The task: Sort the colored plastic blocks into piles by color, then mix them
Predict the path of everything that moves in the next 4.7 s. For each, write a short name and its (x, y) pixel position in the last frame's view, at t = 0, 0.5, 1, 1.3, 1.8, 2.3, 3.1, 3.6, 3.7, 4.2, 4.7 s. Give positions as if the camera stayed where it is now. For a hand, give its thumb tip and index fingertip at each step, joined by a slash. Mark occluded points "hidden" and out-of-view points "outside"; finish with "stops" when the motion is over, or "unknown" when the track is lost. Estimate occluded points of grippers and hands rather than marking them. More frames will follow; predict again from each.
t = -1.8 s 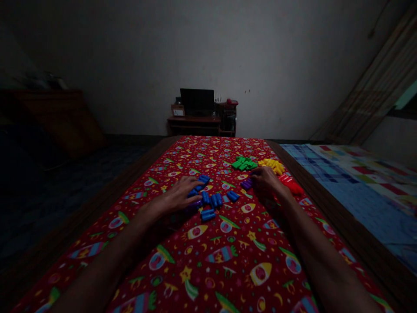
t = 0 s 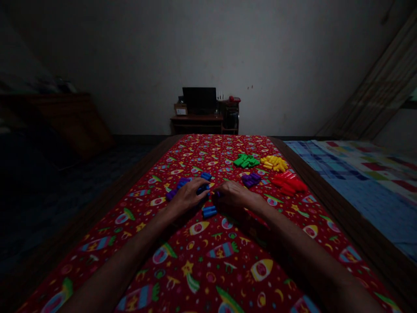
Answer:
blue plastic blocks: (210, 197) (210, 197) (202, 208) (204, 211) (211, 193) stops
left hand: (209, 191)/(211, 185) (184, 178)/(184, 177) (194, 192)/(202, 183) (201, 194)/(204, 185) (200, 175)/(198, 167) (209, 177)/(206, 169) (207, 182)/(205, 175) (205, 174)/(203, 172) (201, 172)/(198, 169) (197, 184)/(198, 179) (202, 183)/(201, 171)
right hand: (220, 198)/(215, 195) (241, 180)/(240, 180) (222, 191)/(221, 195) (218, 192)/(215, 196) (207, 191)/(207, 194) (207, 183)/(203, 181) (238, 164)/(240, 174) (216, 185)/(216, 189) (217, 190)/(216, 193) (233, 168)/(235, 173) (236, 167)/(237, 174)

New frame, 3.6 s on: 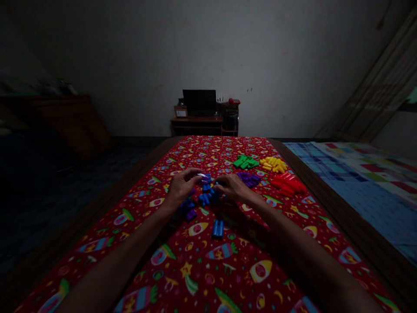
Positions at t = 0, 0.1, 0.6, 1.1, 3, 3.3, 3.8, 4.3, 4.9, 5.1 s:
small purple block: hidden hidden hidden hidden hidden hidden (203, 168) (232, 167) (250, 174) hidden
left hand: (205, 175)/(202, 173) (200, 172)/(197, 170) (197, 185)/(197, 180) (202, 184)/(201, 172) unknown
right hand: (216, 186)/(215, 190) (216, 191)/(216, 194) (232, 169)/(234, 174) (236, 168)/(237, 174) (256, 169)/(254, 171) (255, 170)/(256, 177) (255, 168)/(256, 175) (237, 171)/(234, 171) (250, 161)/(253, 168) (235, 168)/(238, 176)

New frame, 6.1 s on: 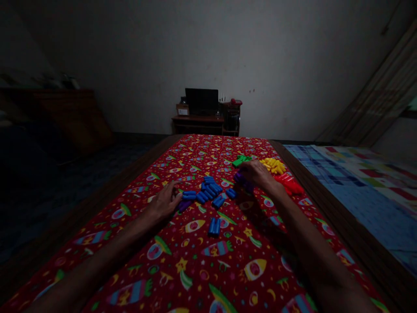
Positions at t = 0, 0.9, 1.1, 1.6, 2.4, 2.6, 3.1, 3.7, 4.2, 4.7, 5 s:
blue plastic blocks: (210, 190) (210, 190) (210, 190) (210, 190) (210, 199) (212, 200) (224, 220) (217, 224) (210, 220) (212, 222) (212, 223)
left hand: (183, 194)/(182, 185) (207, 191)/(205, 181) (195, 183)/(196, 180) (182, 185)/(185, 179) (207, 181)/(213, 180) (211, 179)/(214, 176) (218, 209)/(224, 203) (212, 198)/(218, 195) (211, 199)/(217, 199) stops

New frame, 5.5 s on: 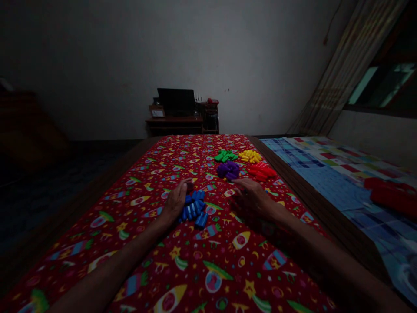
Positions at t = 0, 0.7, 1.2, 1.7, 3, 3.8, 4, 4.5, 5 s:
blue plastic blocks: (194, 207) (194, 207) (194, 207) (194, 207) (194, 207) (203, 217) stops
left hand: (187, 184)/(193, 181) (189, 185)/(193, 182) (189, 186)/(194, 183) (189, 186)/(195, 185) (190, 196)/(192, 193) (199, 204)/(200, 203) (186, 213)/(188, 209) (196, 202)/(198, 191) (207, 224)/(209, 212)
right hand: (235, 192)/(230, 185) (236, 193)/(227, 189) (264, 200)/(258, 191) (265, 192)/(256, 191) (257, 186)/(250, 178) (208, 212)/(201, 206) (214, 202)/(213, 199) (230, 186)/(228, 184) (245, 176)/(242, 177)

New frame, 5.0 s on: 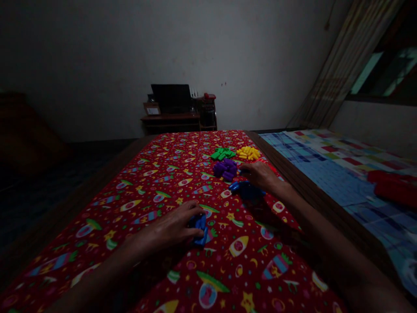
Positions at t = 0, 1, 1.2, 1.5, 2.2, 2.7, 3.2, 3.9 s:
blue plastic blocks: (199, 224) (245, 189) (245, 189) (245, 189) (245, 189) (245, 189) (238, 186) (249, 189)
blue two-stud block: (201, 237) (201, 237) (205, 235) (206, 213) (249, 180) hidden hidden hidden
left hand: (202, 229)/(205, 215) (209, 229)/(210, 217) (207, 247)/(212, 227) (209, 219)/(210, 201) (200, 198)/(201, 197) (156, 187)/(161, 184) unknown
right hand: (243, 175)/(240, 176) (237, 179)/(234, 180) (240, 181)/(241, 185) (232, 182)/(230, 184) (252, 184)/(247, 181) (250, 155)/(247, 161) (231, 191)/(232, 183) (245, 167)/(243, 167)

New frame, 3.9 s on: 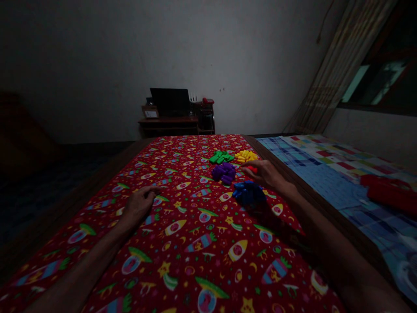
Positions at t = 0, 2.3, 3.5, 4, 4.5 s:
green plastic blocks: (222, 157) (222, 157) (222, 157) (195, 170) (181, 188)
yellow plastic blocks: (246, 156) (246, 156) (238, 156) (209, 163) (197, 176)
red plastic blocks: (252, 170) (252, 170) (253, 174) (235, 178) (234, 180)
purple plastic blocks: (224, 173) (224, 173) (224, 173) (212, 183) (211, 195)
right hand: (243, 171)/(242, 171) (282, 163)/(279, 173) (240, 137)/(229, 145) (198, 147)/(192, 157) (241, 152)/(234, 157)

